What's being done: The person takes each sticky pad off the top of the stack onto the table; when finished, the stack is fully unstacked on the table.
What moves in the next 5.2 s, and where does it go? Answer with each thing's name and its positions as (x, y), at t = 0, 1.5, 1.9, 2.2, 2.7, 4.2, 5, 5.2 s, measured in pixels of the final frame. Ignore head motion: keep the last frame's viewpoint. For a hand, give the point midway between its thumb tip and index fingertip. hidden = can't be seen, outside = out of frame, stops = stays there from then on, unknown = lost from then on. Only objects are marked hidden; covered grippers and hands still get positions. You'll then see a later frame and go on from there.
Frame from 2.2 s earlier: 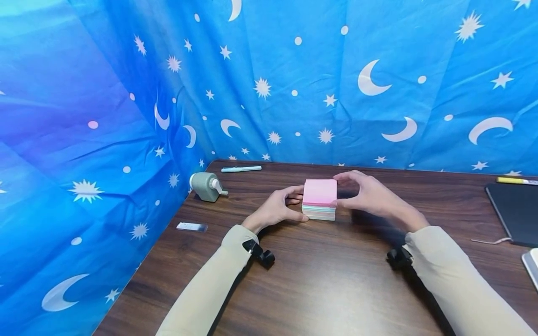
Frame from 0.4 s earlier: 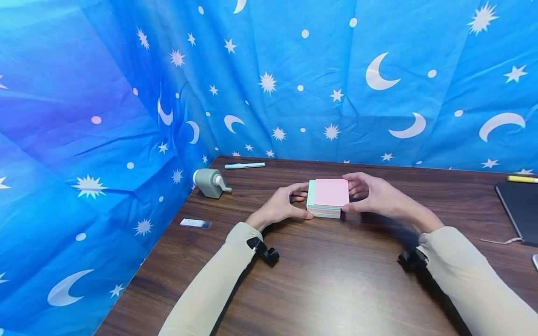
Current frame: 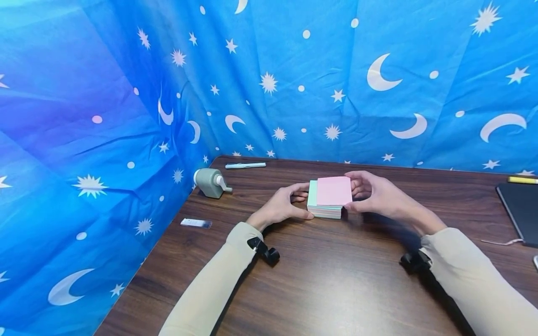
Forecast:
pink sticky pad: (335, 191) (358, 173) (353, 173) (351, 174) (345, 174) (336, 177) stops
right hand: (348, 190) (371, 173) (366, 173) (365, 174) (358, 174) (333, 191) (332, 198) (333, 197)

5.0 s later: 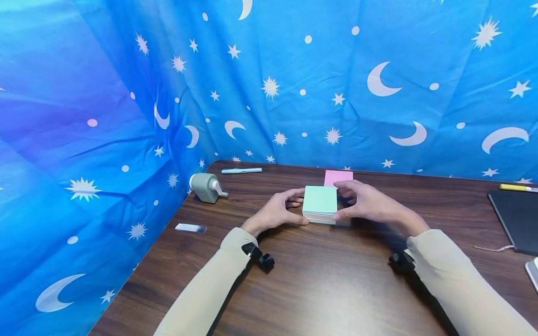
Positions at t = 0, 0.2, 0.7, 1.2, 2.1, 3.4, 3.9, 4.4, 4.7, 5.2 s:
green sticky pad: (320, 200) (320, 199) (321, 199) (326, 198) (328, 200) (329, 199) (330, 199) (333, 199) (338, 196) (362, 189)
right hand: (336, 200) (337, 198) (337, 199) (341, 197) (341, 201) (343, 201) (343, 202) (345, 200) (351, 198) (376, 191)

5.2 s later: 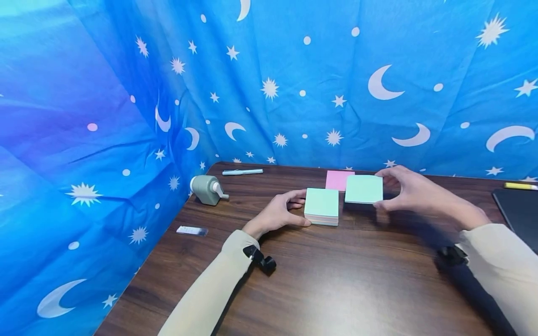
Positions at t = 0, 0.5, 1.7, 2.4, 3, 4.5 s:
green sticky pad: (364, 189) (379, 183) stops
right hand: (378, 191) (394, 185) (391, 183) (368, 182) (339, 195) (340, 204)

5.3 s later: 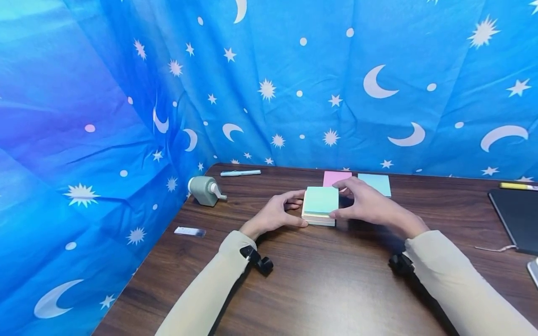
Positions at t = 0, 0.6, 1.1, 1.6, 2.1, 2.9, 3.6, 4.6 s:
green sticky pad: (321, 201) (331, 202) (331, 203) (331, 203) (330, 204) (352, 190) (402, 180) (418, 189)
right hand: (335, 200) (341, 202) (341, 204) (341, 205) (339, 205) (364, 194) (417, 185) (434, 192)

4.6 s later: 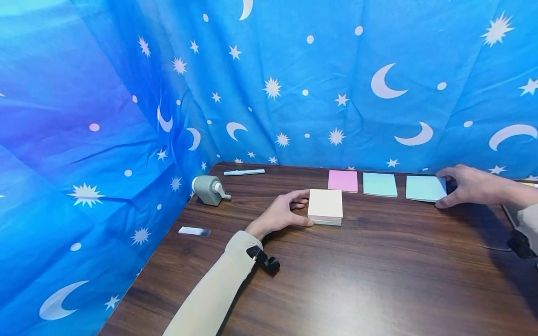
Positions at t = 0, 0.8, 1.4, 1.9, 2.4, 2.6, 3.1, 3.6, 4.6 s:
pale yellow sticky pad: (325, 203) (325, 203) (325, 203) (325, 203) (330, 206) (333, 207) (337, 208) stops
right hand: (441, 191) (416, 187) (359, 187) (337, 200) (341, 204) (342, 204) (341, 206) stops

